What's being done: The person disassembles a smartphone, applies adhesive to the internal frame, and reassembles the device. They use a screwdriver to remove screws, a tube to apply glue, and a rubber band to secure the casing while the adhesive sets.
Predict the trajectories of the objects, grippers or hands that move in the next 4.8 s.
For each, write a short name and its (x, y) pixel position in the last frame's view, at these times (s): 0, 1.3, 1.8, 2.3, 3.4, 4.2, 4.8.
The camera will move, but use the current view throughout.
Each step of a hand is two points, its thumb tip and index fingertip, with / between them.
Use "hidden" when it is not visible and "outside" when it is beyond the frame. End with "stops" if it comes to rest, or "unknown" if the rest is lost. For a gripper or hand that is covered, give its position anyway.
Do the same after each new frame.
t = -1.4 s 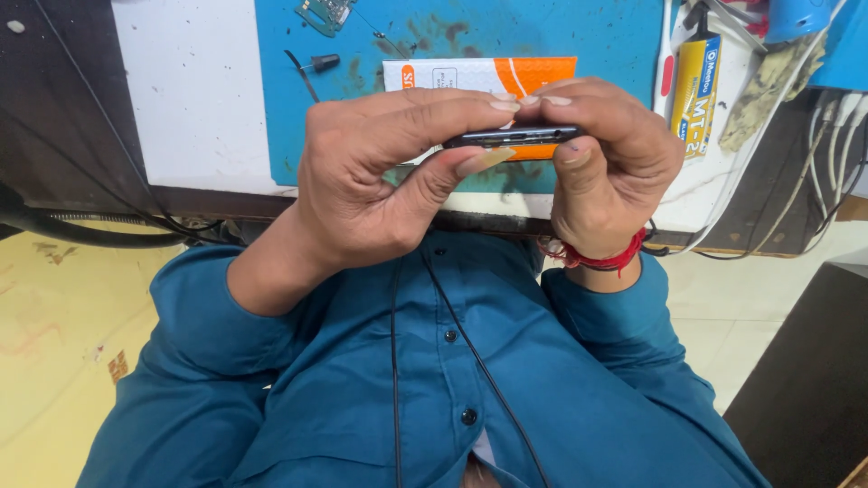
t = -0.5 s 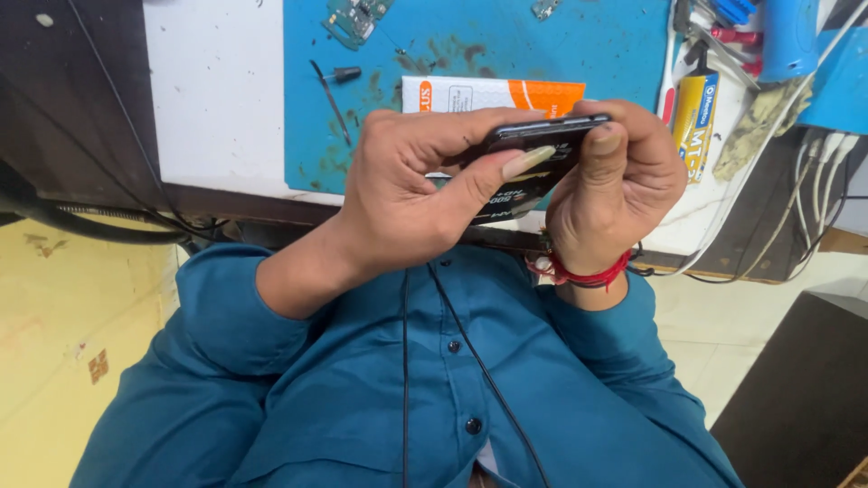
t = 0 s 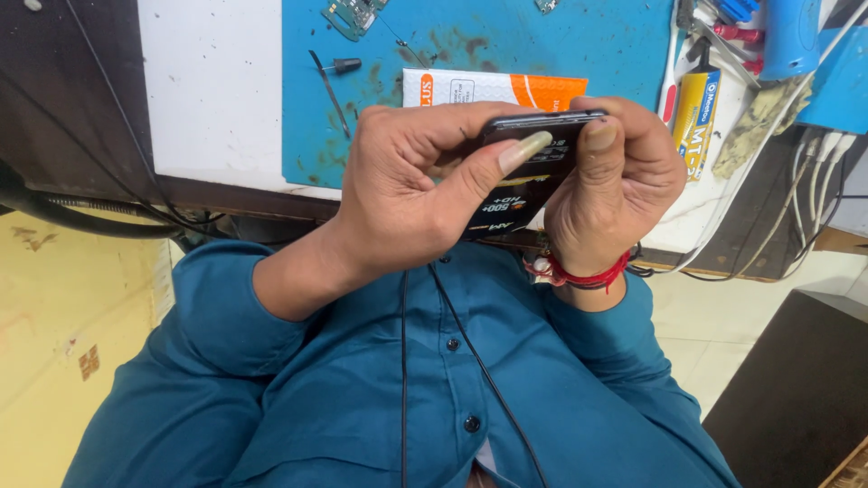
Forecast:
black smartphone: (522, 169) (477, 112) (458, 109) (542, 114) (468, 131) (514, 141) (582, 101)
pink rubber band: hidden hidden hidden outside (527, 81) (583, 86) (602, 18)
left hand: (513, 147)/(529, 131) (457, 98)/(467, 70) (449, 74)/(470, 61) (522, 51)/outside (488, 94)/(493, 81) (548, 130)/(574, 95) (561, 62)/(577, 50)

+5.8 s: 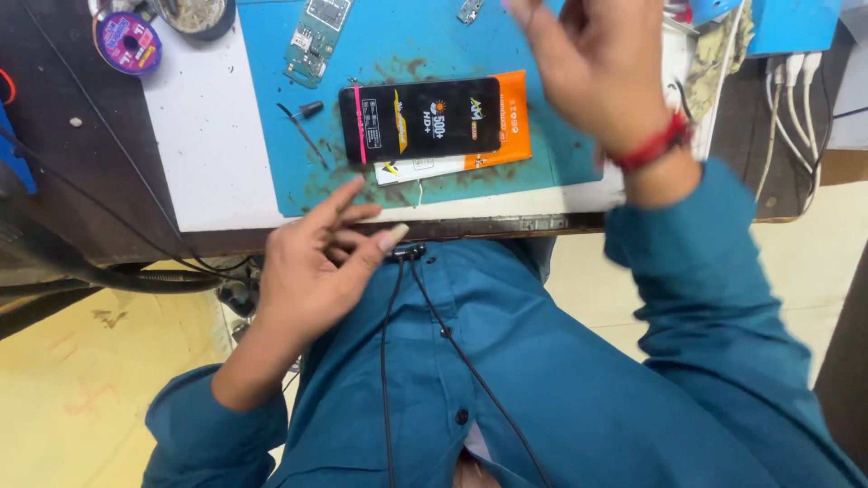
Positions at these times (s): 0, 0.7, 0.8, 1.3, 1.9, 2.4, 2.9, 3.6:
black smartphone: (420, 121) (420, 121) (426, 132) (461, 121) (465, 171) (463, 165) (472, 159) (453, 135)
pink rubber band: (359, 125) (359, 125) (366, 132) (400, 168) (445, 215) hidden hidden hidden
pink rubber band: hidden (607, 173) (598, 173) (537, 138) (544, 159) (549, 156) (514, 190) (504, 118)
left hand: (392, 232)/(363, 167) (498, 217)/(494, 157) (478, 189)/(465, 76) (474, 155)/(438, 61) (457, 162)/(464, 143) (456, 171)/(463, 146) (460, 176)/(479, 140) (441, 165)/(451, 137)

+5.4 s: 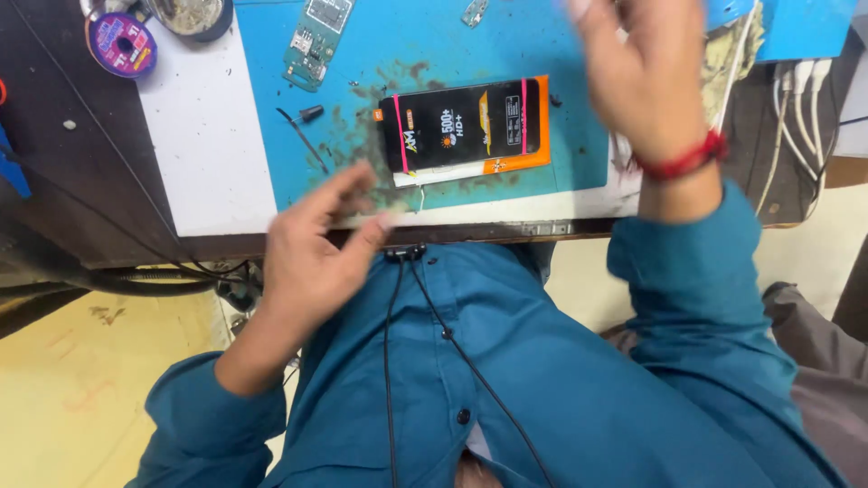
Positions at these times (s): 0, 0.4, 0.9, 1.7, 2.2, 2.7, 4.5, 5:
black smartphone: (458, 125) (458, 125) (471, 133) (503, 158) (466, 106) (488, 156) (463, 106) (463, 106)
pink rubber band: (523, 117) (523, 117) (528, 129) (569, 154) (524, 92) (541, 188) (401, 111) hidden
pink rubber band: hidden (528, 228) (586, 147) (512, 159) (486, 154) (497, 136) (442, 108) hidden
left hand: (398, 221)/(368, 154) (445, 172)/(448, 169) (477, 176)/(482, 80) (476, 199)/(493, 90) (459, 168)/(474, 76) (470, 180)/(483, 92) (438, 192)/(453, 168) (462, 92)/(452, 89)

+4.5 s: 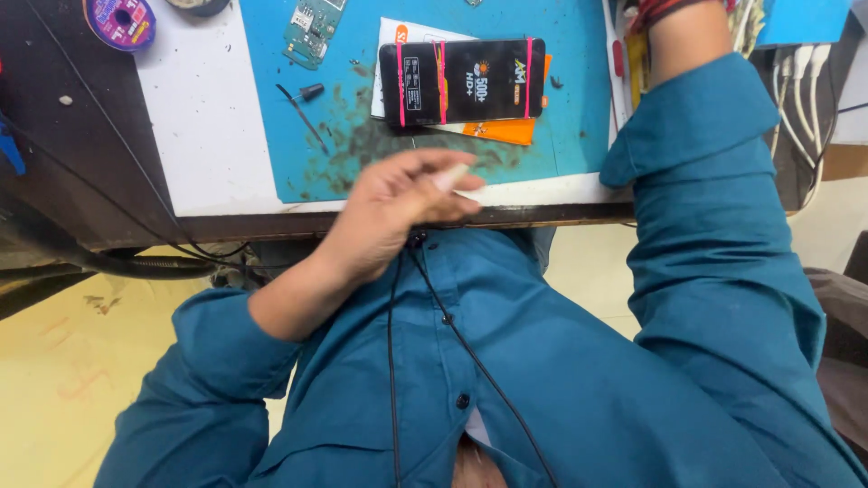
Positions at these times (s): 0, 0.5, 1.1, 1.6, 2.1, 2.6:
black smartphone: (462, 83) (462, 83) (478, 81) (483, 119) (446, 50) (462, 68)
pink rubber band: (400, 85) hidden hidden hidden (428, 144) hidden
pink rubber band: (528, 79) (528, 79) (535, 80) (545, 144) (530, 93) (510, 26)
pink rubber band: (442, 83) hidden hidden hidden (424, 57) (417, 103)
green rubber band: hidden (486, 58) (590, 98) (510, 150) (545, 20) (481, 84)
left hand: (438, 171)/(454, 147) (464, 63)/(453, 60) (470, 131)/(478, 26) (459, 132)/(502, 91) (473, 77)/outside (475, 145)/(470, 22)

